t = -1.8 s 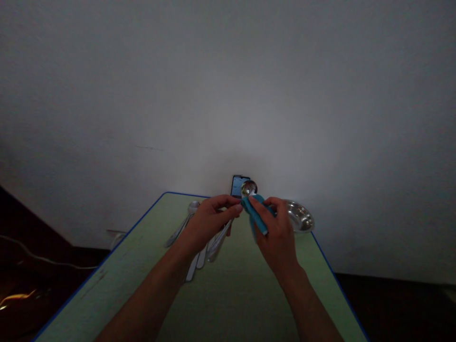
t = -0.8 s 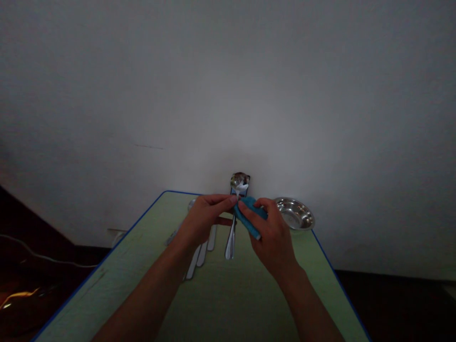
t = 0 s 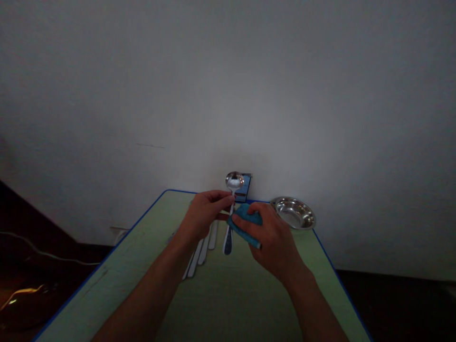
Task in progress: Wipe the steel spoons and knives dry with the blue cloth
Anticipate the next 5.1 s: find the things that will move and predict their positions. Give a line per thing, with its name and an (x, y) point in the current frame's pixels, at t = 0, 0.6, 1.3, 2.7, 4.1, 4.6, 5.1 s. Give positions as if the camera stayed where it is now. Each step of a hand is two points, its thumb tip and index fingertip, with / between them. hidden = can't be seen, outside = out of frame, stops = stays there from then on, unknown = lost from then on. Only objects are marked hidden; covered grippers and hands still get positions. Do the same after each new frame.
blue cloth: (246, 223) (244, 234) (250, 226) (245, 231) (244, 243) (251, 232) (261, 218)
left hand: (238, 198)/(235, 199) (234, 194)/(231, 195) (234, 195)/(231, 197) (233, 198)/(230, 202) (227, 191)/(225, 194) (234, 196)/(233, 201) (239, 202)/(240, 207)
right hand: (251, 229)/(233, 217) (250, 240)/(231, 232) (254, 233)/(238, 221) (250, 237)/(233, 226) (254, 252)/(233, 246) (257, 239)/(240, 227) (264, 222)/(253, 204)

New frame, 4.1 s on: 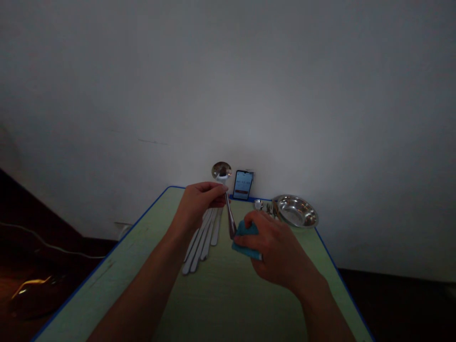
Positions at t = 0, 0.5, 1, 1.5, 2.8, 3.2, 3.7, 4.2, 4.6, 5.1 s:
round steel soup spoon: (227, 199) (229, 207) (232, 213) (236, 218) (238, 231) (236, 228) (236, 231) (236, 231) (234, 229) (237, 223)
blue cloth: (246, 239) (253, 229) (263, 214) (263, 210) (270, 208) (270, 207) (264, 207) (270, 205) (273, 205) (264, 206)
left hand: (229, 187)/(226, 190) (235, 193)/(235, 197) (241, 198)/(242, 204) (247, 201)/(247, 211) (248, 221)/(254, 223) (249, 216)/(251, 220) (248, 221)/(250, 226) (248, 222)/(248, 228) (247, 222)/(249, 224) (248, 211)/(250, 212)
right hand: (255, 249)/(234, 242) (259, 236)/(241, 223) (266, 218)/(255, 200) (267, 214)/(254, 196) (272, 209)/(266, 189) (274, 209)/(267, 190) (270, 217)/(252, 201) (273, 213)/(259, 195) (276, 209)/(265, 192) (271, 214)/(252, 198)

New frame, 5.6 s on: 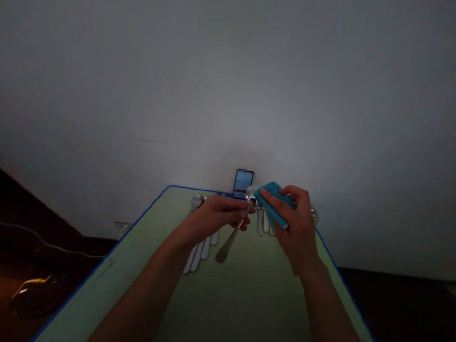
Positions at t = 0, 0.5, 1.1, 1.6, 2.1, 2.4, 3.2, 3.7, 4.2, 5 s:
round steel soup spoon: (240, 224) (241, 224) (241, 221) (243, 218) (241, 217) (238, 216) (232, 207) (227, 203) (222, 200) (236, 215)
blue cloth: (274, 202) (272, 203) (266, 205) (258, 210) (256, 212) (252, 214) (246, 224) (243, 230) (241, 238) (252, 213)
left hand: (249, 216)/(255, 214) (252, 214)/(258, 207) (249, 211)/(255, 202) (243, 201)/(246, 195) (242, 199)/(245, 197) (241, 198)/(242, 196) (235, 192)/(234, 191) (231, 188)/(228, 188) (224, 183)/(222, 184) (239, 198)/(239, 199)
right hand: (278, 211)/(264, 191) (276, 211)/(264, 189) (272, 214)/(258, 190) (266, 219)/(248, 196) (264, 220)/(244, 200) (262, 224)/(239, 203) (256, 230)/(233, 215) (251, 236)/(228, 224) (253, 246)/(226, 237) (258, 221)/(243, 200)

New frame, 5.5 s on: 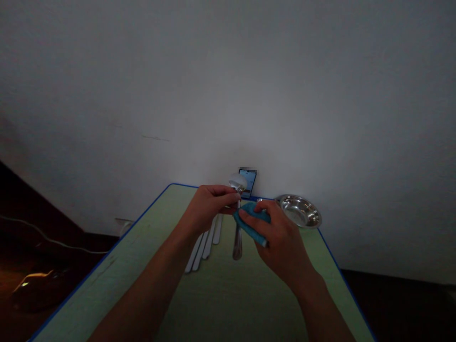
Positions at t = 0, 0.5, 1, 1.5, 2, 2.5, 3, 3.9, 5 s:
round steel soup spoon: (238, 212) (235, 208) (231, 201) (241, 211) (248, 209) (252, 201) (252, 203) (244, 203) (251, 222)
blue cloth: (252, 221) (249, 228) (247, 238) (260, 216) (250, 218) (249, 225) (248, 228) (239, 234) (245, 259)
left hand: (243, 197)/(240, 198) (241, 192)/(238, 193) (234, 186)/(231, 186) (243, 193)/(241, 194) (251, 196)/(251, 193) (253, 199)/(253, 198) (254, 200)/(256, 200) (247, 193)/(245, 197) (258, 206)/(250, 208)
right hand: (258, 227)/(240, 212) (257, 234)/(238, 221) (258, 247)/(235, 237) (265, 223)/(251, 204) (254, 210)/(255, 197) (258, 204)/(255, 204) (254, 206)/(244, 208) (244, 212)/(235, 212) (250, 236)/(245, 243)

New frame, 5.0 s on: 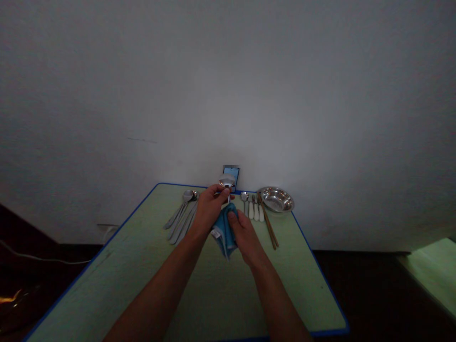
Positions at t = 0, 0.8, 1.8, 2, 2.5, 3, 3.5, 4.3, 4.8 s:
round steel soup spoon: (229, 202) (233, 200) (226, 202) (227, 203) (229, 203) (229, 203) (223, 201) (232, 227) (231, 231)
blue cloth: (226, 229) (228, 227) (223, 230) (225, 231) (229, 234) (227, 232) (239, 220) (244, 213) (244, 215)
left hand: (234, 190)/(229, 193) (236, 184)/(232, 187) (227, 191)/(228, 192) (229, 192)/(230, 193) (229, 188)/(229, 190) (230, 188)/(229, 189) (230, 195)/(230, 199) (235, 221)/(232, 227) (231, 226)/(233, 233)
right hand: (229, 212)/(226, 220) (236, 209)/(230, 218) (234, 208)/(224, 209) (236, 209)/(226, 209) (237, 212)/(227, 216) (236, 213)/(225, 221) (253, 210)/(246, 209) (244, 211)/(252, 204) (242, 212)/(251, 205)

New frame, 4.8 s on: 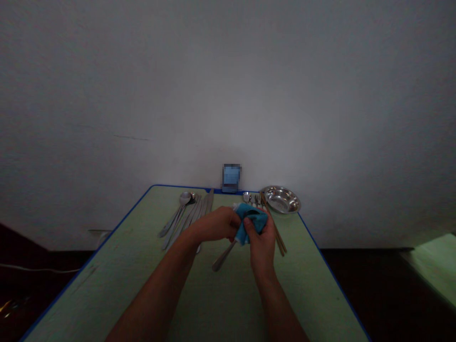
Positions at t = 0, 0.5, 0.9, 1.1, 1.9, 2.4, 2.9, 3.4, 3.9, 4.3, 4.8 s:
round steel soup spoon: (235, 240) (229, 240) (229, 226) (224, 219) (224, 217) (229, 220) (220, 216) (224, 218) (226, 222) (222, 218) (226, 218)
blue cloth: (250, 220) (252, 220) (247, 221) (239, 222) (244, 227) (250, 225) (239, 228) (245, 227) (247, 224) (238, 227) (247, 224)
left hand: (235, 235)/(238, 243) (238, 235)/(234, 244) (232, 228)/(229, 235) (229, 222)/(227, 230) (234, 218)/(230, 221) (238, 219)/(235, 226) (228, 219)/(226, 225) (233, 220)/(230, 225) (236, 222)/(233, 227) (229, 219)/(225, 224) (236, 222)/(233, 225)
right hand: (248, 218)/(257, 208) (255, 218)/(257, 210) (248, 221)/(253, 208) (241, 225)/(243, 207) (247, 219)/(247, 213) (257, 215)/(256, 211) (244, 226)/(239, 215) (248, 221)/(246, 212) (252, 216)/(253, 211) (240, 227)/(239, 216) (251, 221)/(252, 213)

